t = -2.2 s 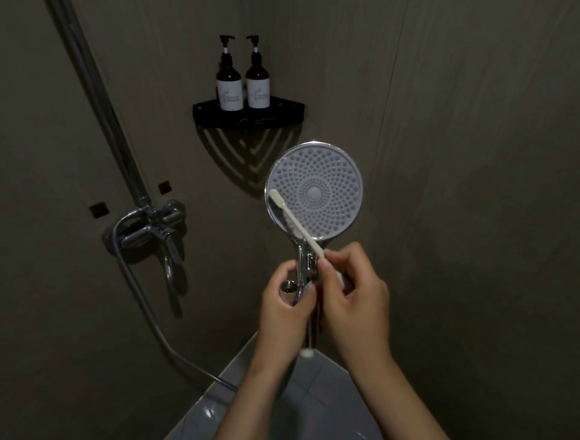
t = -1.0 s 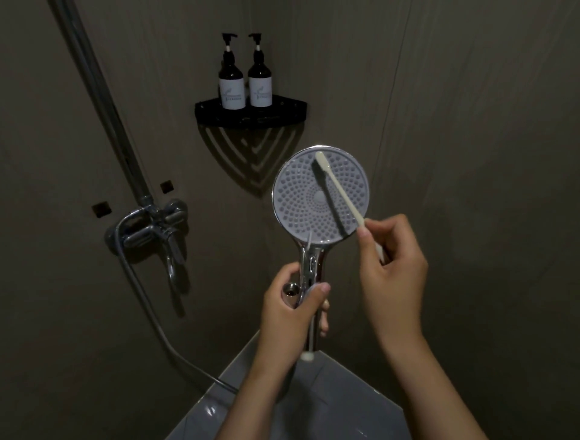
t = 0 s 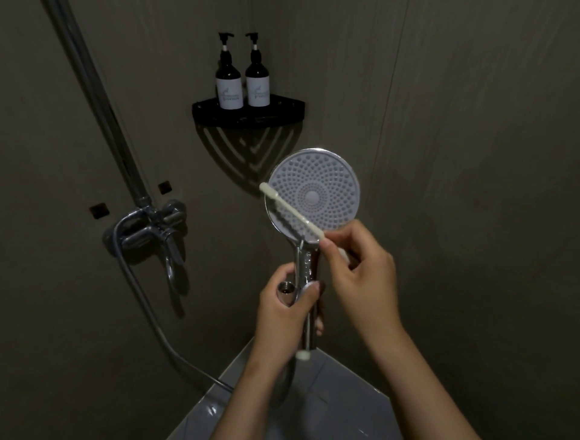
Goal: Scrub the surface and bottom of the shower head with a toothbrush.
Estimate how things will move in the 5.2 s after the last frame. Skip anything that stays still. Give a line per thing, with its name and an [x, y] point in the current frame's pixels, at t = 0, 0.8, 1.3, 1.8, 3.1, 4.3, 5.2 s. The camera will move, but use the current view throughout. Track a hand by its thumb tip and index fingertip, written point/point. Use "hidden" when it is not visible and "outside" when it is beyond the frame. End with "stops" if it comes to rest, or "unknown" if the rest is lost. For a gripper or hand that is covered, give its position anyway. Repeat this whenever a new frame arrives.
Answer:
chrome handheld shower head: [309, 227] [320, 230] [315, 227] [312, 225] [312, 226] [276, 247] [268, 242]
white toothbrush: [305, 222] [345, 212] [342, 237] [345, 242] [340, 233] [339, 340] [348, 329]
flexible metal shower hose: [176, 356] [179, 356] [179, 352] [177, 354] [178, 358] [180, 371] [180, 369]
left hand: [317, 282]/[312, 269] [327, 285]/[321, 273] [322, 280]/[317, 270] [319, 276]/[314, 269] [319, 277]/[315, 270] [294, 282]/[291, 281] [290, 278]/[289, 278]
right hand: [323, 239]/[326, 245] [357, 233]/[358, 239] [354, 255]/[359, 263] [358, 260]/[364, 270] [351, 250]/[357, 258] [362, 331]/[388, 336] [368, 320]/[405, 331]

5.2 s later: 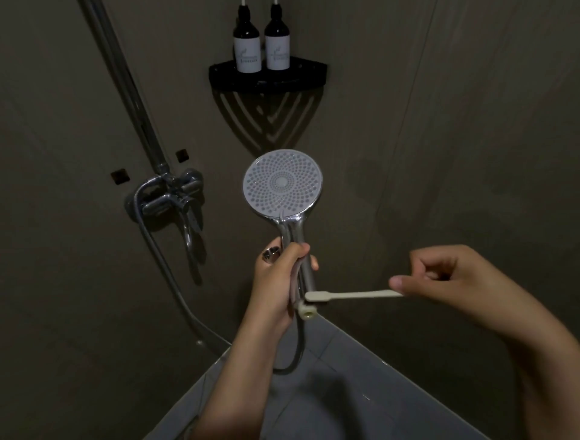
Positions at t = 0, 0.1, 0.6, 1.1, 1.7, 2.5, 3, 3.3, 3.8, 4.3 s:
chrome handheld shower head: [286, 207] [289, 208] [294, 207] [287, 201] [261, 205] [264, 216] [260, 254] [270, 256] stops
white toothbrush: [368, 294] [368, 291] [366, 299] [373, 279] [378, 281] [382, 261] [353, 272] [347, 264] [362, 264] [361, 267]
flexible metal shower hose: [201, 325] [201, 324] [204, 322] [207, 314] [208, 310] [204, 317] stops
left hand: [308, 244]/[308, 244] [310, 245]/[310, 244] [314, 246]/[312, 246] [310, 233]/[316, 219] [286, 224]/[297, 212] [286, 225]/[296, 226] [293, 239]/[295, 248] [297, 243]/[302, 249] [300, 238]/[299, 247] [304, 238]/[302, 248]
right hand: [390, 284]/[428, 297] [394, 283]/[423, 296] [391, 290]/[417, 301] [400, 274]/[417, 291] [399, 274]/[423, 288] [403, 262]/[415, 278] [373, 280]/[377, 284] [370, 276]/[372, 278] [379, 266]/[393, 278] [381, 274]/[387, 278]

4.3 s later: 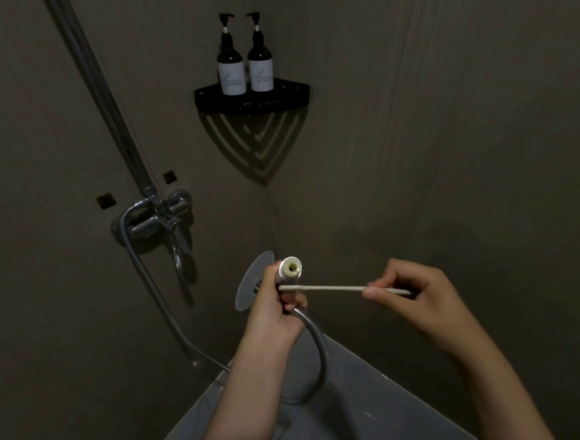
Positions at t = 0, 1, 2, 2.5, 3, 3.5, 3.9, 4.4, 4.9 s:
chrome handheld shower head: [259, 282] [286, 263] [284, 266] [282, 265] [283, 266] [282, 247] [293, 224] [320, 228] [338, 237]
white toothbrush: [345, 289] [368, 301] [350, 317] [354, 290] [347, 300] [388, 253] [382, 252] [380, 224] [359, 206]
left hand: [291, 258]/[288, 269] [305, 274]/[310, 282] [305, 275]/[303, 280] [299, 276]/[302, 280] [304, 277]/[305, 286] [303, 272]/[308, 268] [317, 280]/[314, 255] [338, 296]/[334, 264] [347, 308]/[347, 270]
right hand: [364, 295]/[372, 298] [398, 315]/[399, 311] [373, 327]/[383, 327] [368, 295]/[383, 304] [361, 301]/[379, 311] [410, 264]/[408, 279] [401, 262]/[401, 280] [398, 234]/[392, 249] [371, 219]/[378, 229]

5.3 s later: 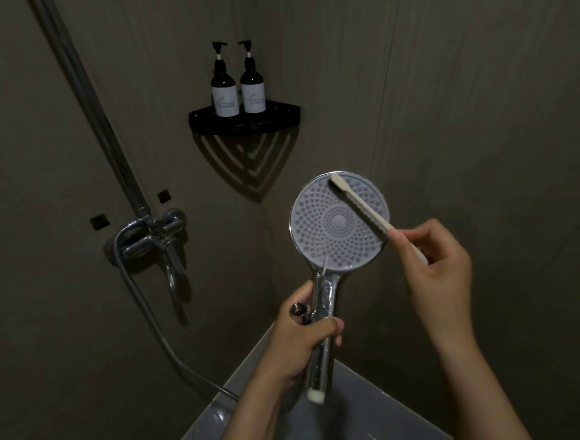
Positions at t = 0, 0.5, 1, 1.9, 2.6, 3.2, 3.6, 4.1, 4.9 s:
chrome handheld shower head: [332, 255] [328, 255] [323, 257] [314, 259] [307, 252] [308, 250] [308, 249] stops
white toothbrush: [380, 219] [346, 244] [413, 221] [419, 230] [373, 251] [360, 269] [372, 254] [374, 266] [386, 251]
flexible metal shower hose: [182, 366] [178, 370] [177, 375] [175, 381] [174, 376] [177, 369] stops
left hand: [346, 328]/[344, 293] [345, 327]/[343, 285] [346, 331]/[338, 293] [340, 336]/[332, 296] [329, 323]/[325, 289] [334, 318]/[324, 297] [329, 315]/[326, 286] [333, 312]/[325, 286] [327, 313]/[321, 284]
right hand: [390, 231]/[395, 245] [359, 258]/[364, 265] [421, 241]/[420, 252] [426, 248]/[427, 260] [386, 263]/[393, 275] [373, 280]/[381, 286] [384, 263]/[393, 274] [386, 275]/[396, 283] [395, 265]/[404, 273]

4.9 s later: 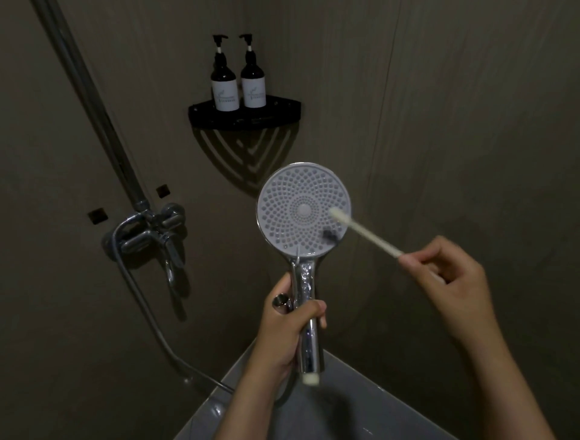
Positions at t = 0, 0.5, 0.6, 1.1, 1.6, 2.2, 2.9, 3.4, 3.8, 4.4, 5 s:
chrome handheld shower head: [304, 242] [318, 243] [315, 244] [314, 245] [324, 249] [322, 255] [280, 256] [229, 273] [209, 283] [214, 293] [217, 279]
white toothbrush: [387, 247] [344, 273] [346, 266] [417, 221] [375, 219] [361, 214] [319, 266] [255, 309] [245, 309] [242, 310] [242, 289]
flexible metal shower hose: [179, 359] [178, 359] [179, 358] [179, 362] [176, 365] [168, 369] [151, 369] [117, 368] [105, 365] [109, 362] [114, 351]
left hand: [327, 308]/[322, 279] [339, 314]/[323, 281] [341, 316]/[324, 283] [335, 314]/[328, 280] [344, 321]/[338, 289] [339, 329]/[333, 289] [297, 327]/[296, 295] [243, 334]/[248, 308] [219, 342]/[223, 317] [216, 335]/[223, 318] [180, 306]/[187, 297]
right hand: [396, 260]/[404, 269] [355, 284]/[369, 287] [353, 280]/[372, 283] [427, 236]/[429, 249] [386, 232]/[394, 244] [372, 224]/[381, 235] [323, 280]/[305, 279] [244, 317]/[237, 313] [221, 334]/[219, 331] [197, 313]/[202, 320] [212, 294]/[214, 302]

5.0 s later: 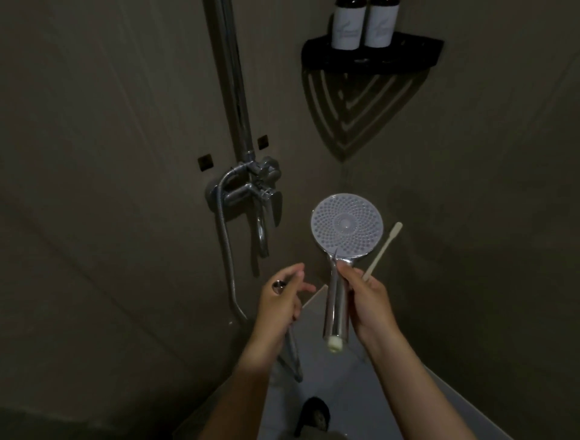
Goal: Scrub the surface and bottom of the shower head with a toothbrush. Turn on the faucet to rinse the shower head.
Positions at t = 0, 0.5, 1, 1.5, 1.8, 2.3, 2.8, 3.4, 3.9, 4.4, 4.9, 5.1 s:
chrome handheld shower head: [343, 249] [313, 258] [295, 264] [292, 270] [291, 274] [291, 278] [286, 277] [273, 272] [272, 270] [274, 282] [265, 290] [261, 287]
white toothbrush: [373, 265] [333, 264] [312, 266] [309, 273] [308, 278] [305, 280] [296, 279] [283, 277] [284, 278] [298, 296] [289, 303] [285, 300]
flexible metal shower hose: [236, 307] [229, 242] [229, 237] [231, 241] [230, 248] [229, 250] [232, 269] [229, 277] [233, 272] [233, 283] stops
left hand: [300, 272]/[304, 263] [265, 226]/[267, 226] [267, 214]/[270, 221] [268, 216]/[272, 221] [272, 224]/[275, 225] [273, 226]/[276, 226] [258, 274]/[263, 277] [273, 285]/[277, 296] [272, 294]/[272, 296] [273, 307]/[275, 308] [263, 315]/[264, 317] [259, 314]/[259, 313]
right hand: [336, 264]/[339, 274] [307, 269]/[307, 272] [294, 271]/[294, 276] [289, 277]/[290, 282] [288, 285]/[288, 287] [287, 288]/[285, 291] [282, 287]/[279, 290] [272, 282]/[267, 294] [274, 281]/[265, 291] [277, 303]/[270, 301] [266, 313]/[262, 311] [264, 312]/[259, 306]

